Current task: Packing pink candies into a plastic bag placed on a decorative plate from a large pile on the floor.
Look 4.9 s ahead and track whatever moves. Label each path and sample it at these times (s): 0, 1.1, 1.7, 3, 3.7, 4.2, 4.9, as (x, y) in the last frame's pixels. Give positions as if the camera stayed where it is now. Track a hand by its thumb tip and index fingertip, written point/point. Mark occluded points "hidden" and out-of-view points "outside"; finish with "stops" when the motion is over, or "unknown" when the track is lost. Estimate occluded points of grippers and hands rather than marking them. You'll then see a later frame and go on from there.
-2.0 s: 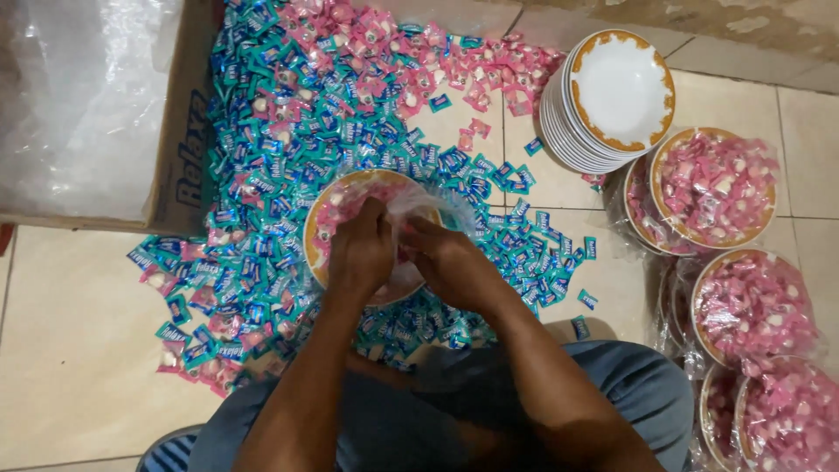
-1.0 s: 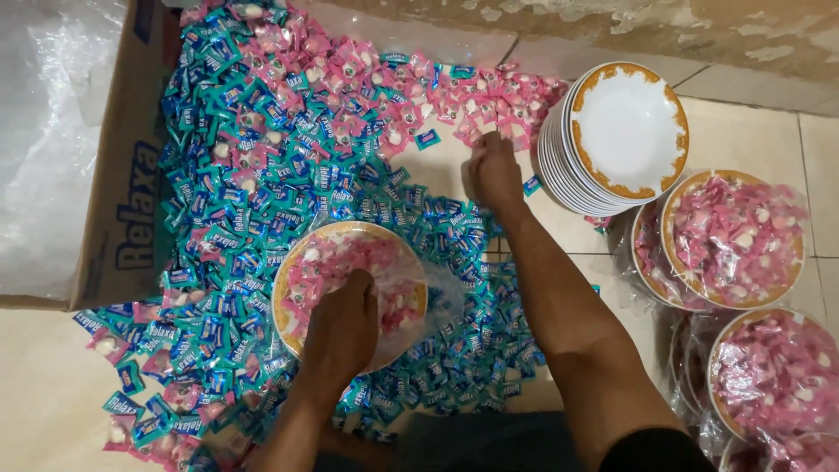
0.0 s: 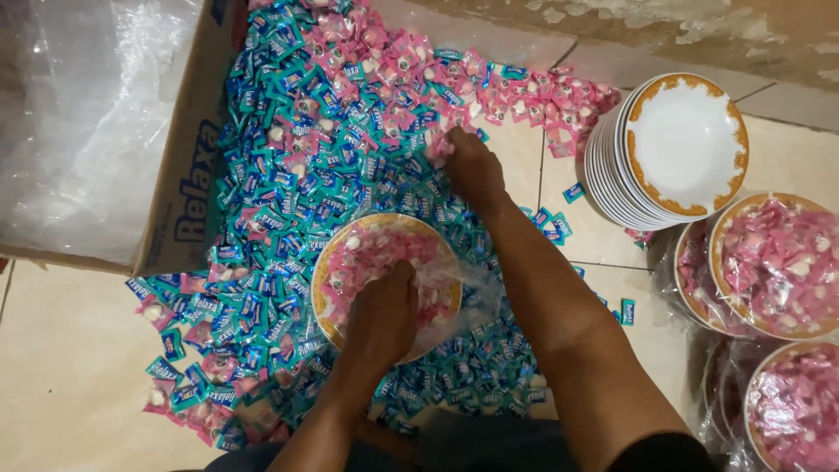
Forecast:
gold-rimmed plate of pink candies in a clear plastic bag: (387, 287) (379, 293) (376, 284) (386, 274) (387, 273) (366, 288) (352, 307)
handful of pink candies: (440, 148) (433, 298) (421, 294) hidden hidden hidden hidden
handful of pink candies: hidden hidden hidden (533, 124) (502, 144) hidden hidden
left hand: (415, 285)/(416, 287) (402, 282)/(407, 278) (400, 275)/(398, 271) (418, 280)/(422, 286) (421, 273)/(423, 279) (423, 292)/(421, 274) (388, 275)/(384, 275)
right hand: (451, 151)/(451, 142) (428, 297)/(444, 267) (426, 288)/(416, 279) (534, 141)/(529, 130) (501, 146)/(504, 141) (433, 297)/(429, 288) (402, 325)/(383, 323)

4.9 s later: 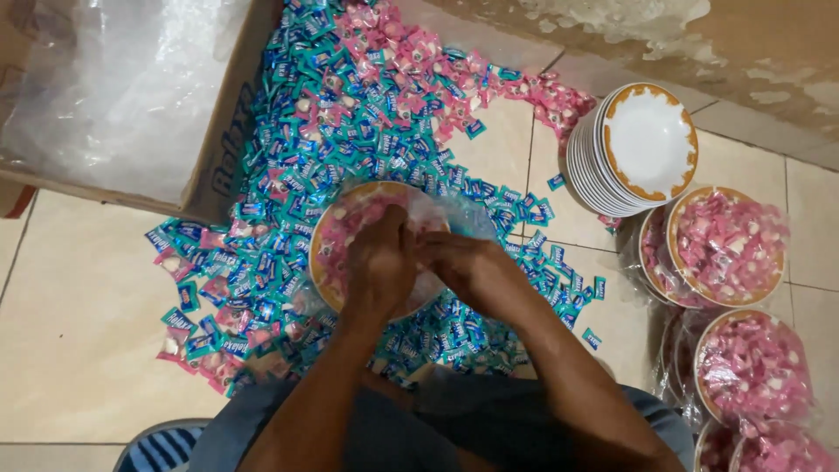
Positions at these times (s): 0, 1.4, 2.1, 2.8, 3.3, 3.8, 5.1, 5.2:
gold-rimmed plate of pink candies in a clear plastic bag: (380, 250) (387, 244) (387, 243) (385, 251) (416, 282) (448, 353) (504, 407) (511, 413)
handful of pink candies: (446, 127) (450, 141) (484, 148) (416, 257) hidden hidden hidden hidden
left hand: (409, 228)/(405, 229) (428, 236)/(428, 242) (426, 232)/(425, 234) (396, 229)/(396, 227) (419, 271)/(416, 271) (473, 344)/(461, 356) (446, 396)/(452, 393) (448, 399)/(452, 396)
right hand: (428, 260)/(411, 260) (451, 152)/(449, 131) (471, 147)/(478, 149) (429, 259)/(409, 233) (483, 242)/(484, 245) (528, 448)/(535, 325) (627, 433)/(643, 358) (598, 412)/(552, 309)

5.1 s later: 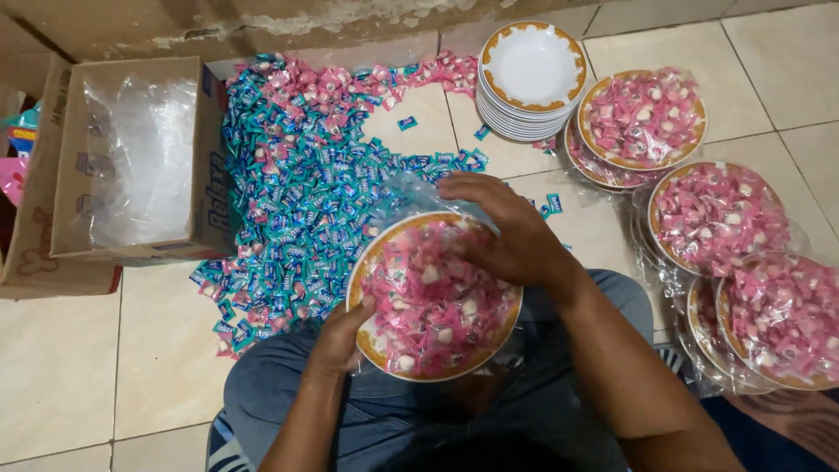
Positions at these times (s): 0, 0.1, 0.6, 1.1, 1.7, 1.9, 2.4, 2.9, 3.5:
gold-rimmed plate of pink candies in a clear plastic bag: (434, 296) (445, 302) (423, 282) (538, 216) (724, 197) (718, 194) (720, 190) (724, 192) (702, 199)
left hand: (377, 295)/(391, 297) (380, 297)/(390, 299) (359, 267)/(380, 259) (380, 221)/(404, 225) (320, 221)/(333, 241) (325, 224)/(340, 245) (332, 234)/(343, 248) (332, 233)/(344, 247) (366, 261)/(358, 263)
right hand: (446, 247)/(441, 195) (418, 238)/(396, 195) (482, 265)/(464, 263) (608, 244)/(586, 238) (759, 223)/(779, 231) (772, 226)/outside (685, 190)/(738, 169) (664, 172)/(712, 150) (545, 92)/(571, 111)

